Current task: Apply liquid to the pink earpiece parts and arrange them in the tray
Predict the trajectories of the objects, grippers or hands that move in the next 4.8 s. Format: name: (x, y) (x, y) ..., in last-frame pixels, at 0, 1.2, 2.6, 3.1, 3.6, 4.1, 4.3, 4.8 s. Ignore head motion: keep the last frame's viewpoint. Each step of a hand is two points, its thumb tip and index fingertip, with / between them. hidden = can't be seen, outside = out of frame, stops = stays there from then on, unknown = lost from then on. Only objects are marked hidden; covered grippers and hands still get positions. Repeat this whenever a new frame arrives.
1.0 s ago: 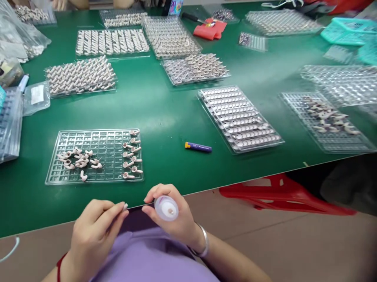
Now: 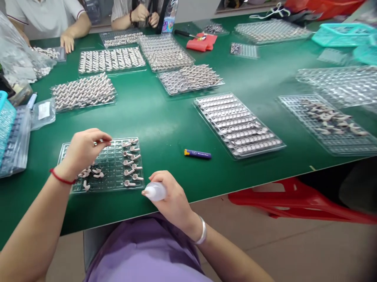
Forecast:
translucent squeeze bottle: (155, 191) (149, 207) (146, 217) (155, 215) (136, 246) (138, 246) (136, 243) (136, 242)
pink earpiece shell: hidden (109, 199) (114, 206) (112, 216) (120, 229) (122, 230) (123, 229) (124, 226)
left hand: (110, 143)/(110, 145) (105, 207)/(110, 200) (108, 214)/(113, 207) (111, 226)/(111, 214) (122, 232)/(124, 225) (127, 237)/(130, 238) (127, 232)/(132, 236) (130, 229)/(133, 233)
right hand: (146, 189)/(152, 187) (144, 222)/(146, 196) (144, 225)/(139, 204) (145, 226)/(144, 200) (135, 232)/(131, 230) (136, 230)/(135, 230) (139, 228)/(135, 230) (138, 228)/(134, 229)

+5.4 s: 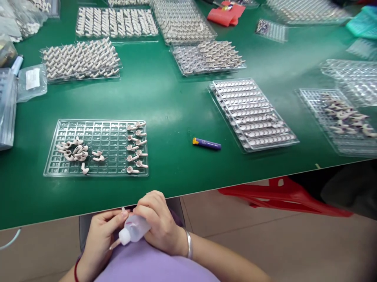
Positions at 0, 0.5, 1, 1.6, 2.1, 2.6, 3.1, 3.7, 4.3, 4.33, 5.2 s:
translucent squeeze bottle: (135, 228) (174, 175) (176, 172) (176, 173) (170, 178) (152, 200) (148, 203) (149, 208) (150, 208) (149, 208) (135, 227)
pink earpiece shell: (124, 211) (121, 147) (121, 119) (123, 123) stops
pink earpiece shell: (97, 154) hidden hidden (93, 152) (117, 163) (131, 204) (112, 194) (113, 194) (113, 194) (113, 194) (121, 214)
left hand: (129, 213)/(131, 217) (119, 153)/(121, 152) (118, 119)/(119, 122) (103, 144)/(91, 149) (116, 174)/(116, 168) (132, 208)/(134, 211) (105, 202)/(111, 196) (106, 203)/(116, 195) (106, 203)/(114, 196) (106, 203)/(114, 195) (124, 217)/(127, 224)
right hand: (138, 214)/(134, 216) (160, 188)/(168, 170) (159, 181)/(169, 167) (159, 181)/(169, 167) (152, 185)/(162, 171) (136, 213)/(144, 192) (144, 214)/(145, 195) (146, 217)/(144, 198) (145, 216)/(143, 197) (145, 216)/(143, 197) (138, 217)/(133, 217)

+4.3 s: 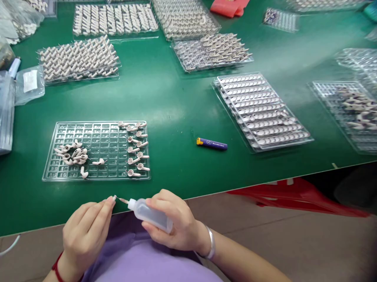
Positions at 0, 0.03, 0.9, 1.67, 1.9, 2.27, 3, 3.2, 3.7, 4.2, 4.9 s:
translucent squeeze bottle: (151, 215) (151, 215) (137, 235) (136, 236) (135, 235) (149, 229) (160, 193) (160, 191) (161, 190) (161, 190) (154, 194)
pink earpiece shell: (114, 199) (114, 199) (122, 220) (124, 217) (125, 216) (126, 222) (118, 150) (121, 130) (122, 134) stops
pink earpiece shell: (99, 161) (99, 161) (99, 161) (99, 161) (99, 161) (99, 161) (99, 161) (99, 161) (99, 161) (106, 165) (139, 214)
left hand: (106, 208)/(114, 201) (106, 208)/(114, 201) (125, 223)/(128, 229) (129, 221)/(131, 222) (129, 219)/(131, 220) (127, 229)/(128, 227) (113, 153)/(117, 153) (116, 131)/(119, 136) (111, 141)/(102, 144) (104, 167)/(100, 166) (122, 220)/(137, 216)
right hand: (147, 223)/(144, 203) (147, 223)/(145, 203) (140, 223)/(134, 223) (139, 223)/(135, 225) (141, 223)/(135, 224) (142, 223)/(144, 215) (150, 196)/(154, 187) (150, 194)/(154, 185) (151, 193)/(155, 184) (148, 197)/(154, 184) (136, 211)/(145, 189)

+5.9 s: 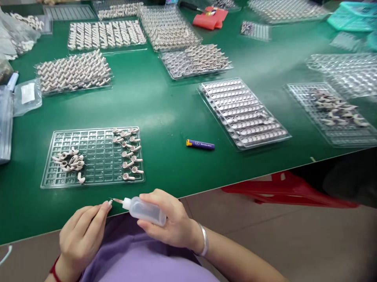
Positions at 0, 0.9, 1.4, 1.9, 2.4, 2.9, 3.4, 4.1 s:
translucent squeeze bottle: (145, 210) (147, 215) (153, 210) (130, 242) (131, 239) (131, 239) (130, 239) (155, 195)
pink earpiece shell: (110, 203) (111, 203) (110, 216) (118, 224) (121, 220) (121, 218) (122, 218) (113, 207)
left hand: (102, 210)/(108, 205) (104, 213)/(111, 205) (106, 221)/(110, 211) (122, 228)/(127, 229) (125, 225)/(129, 227) (127, 222)/(128, 230) (129, 222)/(129, 224) (112, 213)/(115, 208)
right hand: (142, 222)/(141, 201) (143, 225)/(139, 201) (140, 223)/(143, 199) (134, 230)/(126, 227) (134, 227)/(126, 226) (133, 227)/(126, 224) (134, 227)/(126, 225) (146, 197)/(147, 188)

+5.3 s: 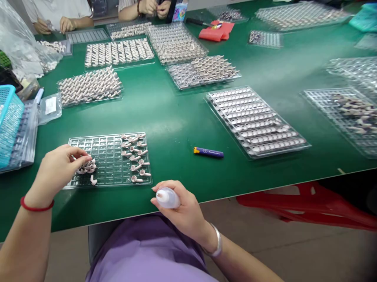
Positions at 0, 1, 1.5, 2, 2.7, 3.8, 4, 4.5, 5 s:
translucent squeeze bottle: (168, 198) (159, 197) (148, 213) (148, 206) (150, 213) (157, 205) (146, 229) (137, 239) (137, 240)
pink earpiece shell: (88, 161) (128, 194) (128, 210) (122, 208) (117, 201) (117, 206) (123, 228) (128, 224) (129, 222)
left hand: (89, 158)/(85, 160) (127, 195)/(128, 194) (123, 204)/(130, 205) (122, 213)/(123, 206) (112, 208)/(118, 201) (111, 216)/(116, 206) (123, 235)/(124, 226) (129, 227)/(134, 234) (133, 224)/(133, 233)
right hand: (155, 199)/(160, 193) (141, 206)/(148, 193) (133, 221)/(140, 204) (138, 221)/(142, 194) (147, 222)/(146, 202) (150, 218)/(152, 194) (141, 230)/(138, 211) (140, 227)/(133, 226) (139, 227)/(133, 226)

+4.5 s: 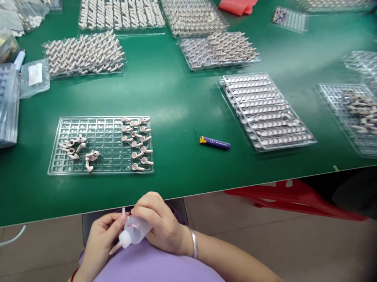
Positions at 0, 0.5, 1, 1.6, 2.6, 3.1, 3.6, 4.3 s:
translucent squeeze bottle: (135, 230) (135, 230) (135, 229) (174, 195) (178, 187) stops
pink earpiece shell: (124, 213) (125, 211) (126, 210) (126, 213) (125, 149) stops
left hand: (126, 217)/(130, 221) (130, 213)/(129, 222) (133, 213)/(132, 216) (127, 221)/(128, 222) (107, 144)/(106, 143) (94, 154)/(91, 154) (91, 152)/(87, 150) (94, 151)/(88, 152)
right hand: (138, 217)/(131, 216) (137, 217)/(131, 217) (139, 215)/(132, 216) (156, 201)/(165, 188) (161, 194)/(168, 181) stops

